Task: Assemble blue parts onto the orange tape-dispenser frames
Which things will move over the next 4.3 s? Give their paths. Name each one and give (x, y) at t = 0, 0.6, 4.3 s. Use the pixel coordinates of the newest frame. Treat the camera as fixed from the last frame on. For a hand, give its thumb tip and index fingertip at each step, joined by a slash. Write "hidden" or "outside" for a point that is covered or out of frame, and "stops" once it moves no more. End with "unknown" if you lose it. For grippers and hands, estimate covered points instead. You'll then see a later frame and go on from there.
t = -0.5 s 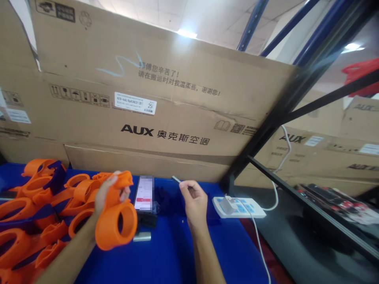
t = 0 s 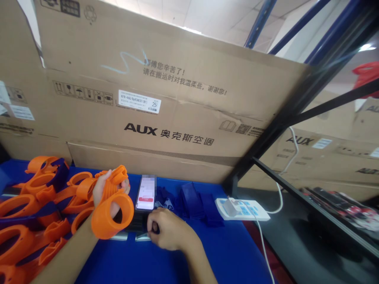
orange tape-dispenser frame: (130, 216) (141, 217) hidden
right hand: (154, 235)/(151, 233) (153, 208)/(151, 199) (185, 193)/(174, 188)

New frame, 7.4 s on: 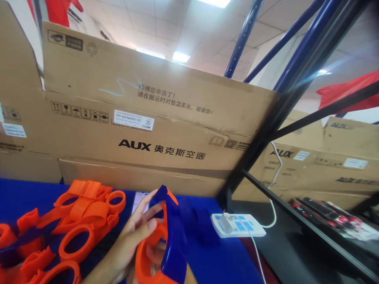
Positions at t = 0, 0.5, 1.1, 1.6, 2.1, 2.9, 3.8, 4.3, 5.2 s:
orange tape-dispenser frame: (155, 245) (154, 259) (144, 270) (135, 264) (132, 270) hidden (132, 266) (133, 267) (136, 269)
long curved blue cover: (174, 235) (162, 226) (149, 274) (139, 244) (139, 250) (143, 234) (210, 223) stops
black plastic clip: hidden (152, 206) (144, 237) (141, 218) (140, 221) hidden (137, 217) (141, 221) (145, 233)
left hand: (157, 216)/(155, 187) (164, 237)/(154, 198) (149, 242)/(152, 235) (142, 219)/(147, 213) (141, 220)/(145, 218) unknown

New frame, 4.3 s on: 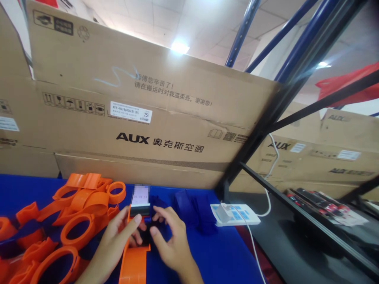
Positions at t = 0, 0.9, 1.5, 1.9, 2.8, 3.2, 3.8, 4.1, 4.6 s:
orange tape-dispenser frame: (134, 254) (137, 256) (134, 257) (138, 260) (143, 259) (138, 263) (140, 264) (135, 266) (134, 268)
small blue plastic piece: hidden (154, 225) (149, 225) (148, 218) (146, 217) (148, 226) (151, 228) (182, 200) (174, 206)
black plastic clip: (140, 211) (145, 223) (143, 218) (141, 216) (141, 218) (141, 219) (142, 222) (142, 224) (140, 219)
left hand: (141, 214)/(142, 217) (146, 223)/(145, 217) (146, 219)/(143, 215) (142, 212)/(139, 208) (143, 218)/(147, 218) (145, 221)/(145, 227) (145, 223)/(141, 238) (143, 223)/(138, 242) (142, 221)/(136, 242)
right hand: (155, 224)/(155, 210) (155, 232)/(155, 243) (152, 230)/(156, 238) (157, 227)/(151, 215) (153, 232)/(148, 212) (153, 233)/(152, 210) (157, 230)/(151, 214) (179, 206)/(174, 209) (172, 207)/(169, 201)

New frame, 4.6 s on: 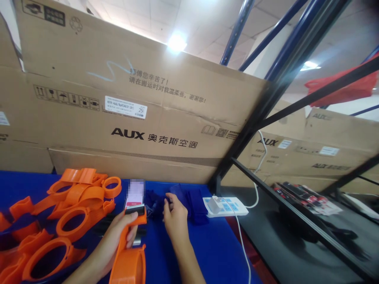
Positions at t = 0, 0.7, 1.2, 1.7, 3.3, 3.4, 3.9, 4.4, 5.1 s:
orange tape-dispenser frame: (129, 254) (131, 253) (123, 247) (107, 235) hidden (82, 233) (99, 233) (129, 222) (80, 184)
black plastic clip: (135, 211) (138, 213) (152, 204) (144, 222) hidden hidden hidden hidden hidden
small metal blade: hidden hidden hidden (111, 186) (130, 239) (129, 240) (131, 239) hidden hidden
left hand: (137, 212)/(131, 231) (140, 214)/(138, 224) (128, 201)/(126, 226) (108, 188)/(110, 209) unknown
right hand: (166, 199)/(163, 195) (156, 206)/(154, 199) (158, 207)/(156, 200) (145, 225)/(142, 222) (139, 234)/(138, 236) (136, 237)/(136, 238) (142, 222)/(139, 225) (137, 242)/(141, 204) (160, 219)/(161, 196)

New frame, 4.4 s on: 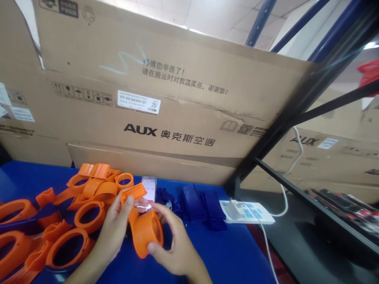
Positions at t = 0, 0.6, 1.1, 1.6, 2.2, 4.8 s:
orange tape-dispenser frame: (142, 222) (94, 180) (66, 185) (41, 189) (48, 185) (48, 185)
orange tape-dispenser frame: hidden (76, 250) (76, 250) (76, 250) (76, 250) (134, 239)
long curved blue cover: hidden (76, 273) (76, 273) (76, 273) (76, 273) (153, 231)
left hand: (133, 195)/(138, 194) (94, 177)/(94, 173) unknown
right hand: (150, 246)/(154, 204) (175, 223)/(176, 198) (183, 214)/(180, 196) (183, 214)/(177, 198) (183, 214)/(175, 201) (174, 215)/(162, 222)

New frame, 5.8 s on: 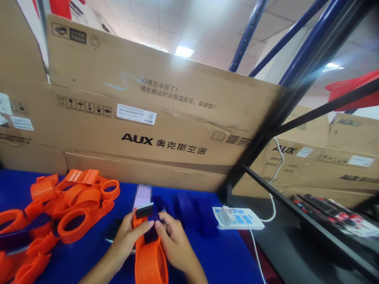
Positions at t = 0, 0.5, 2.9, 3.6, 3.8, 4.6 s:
orange tape-dispenser frame: (149, 252) (151, 250) hidden (141, 264) (141, 263) (145, 257)
long curved blue cover: (152, 231) (155, 226) (209, 206) (202, 208) (203, 209) (207, 216)
right hand: (155, 220)/(151, 225) (158, 219)/(154, 209) (216, 206)/(209, 194) (202, 206)/(198, 201) (203, 206)/(199, 201) (155, 224)/(154, 210)

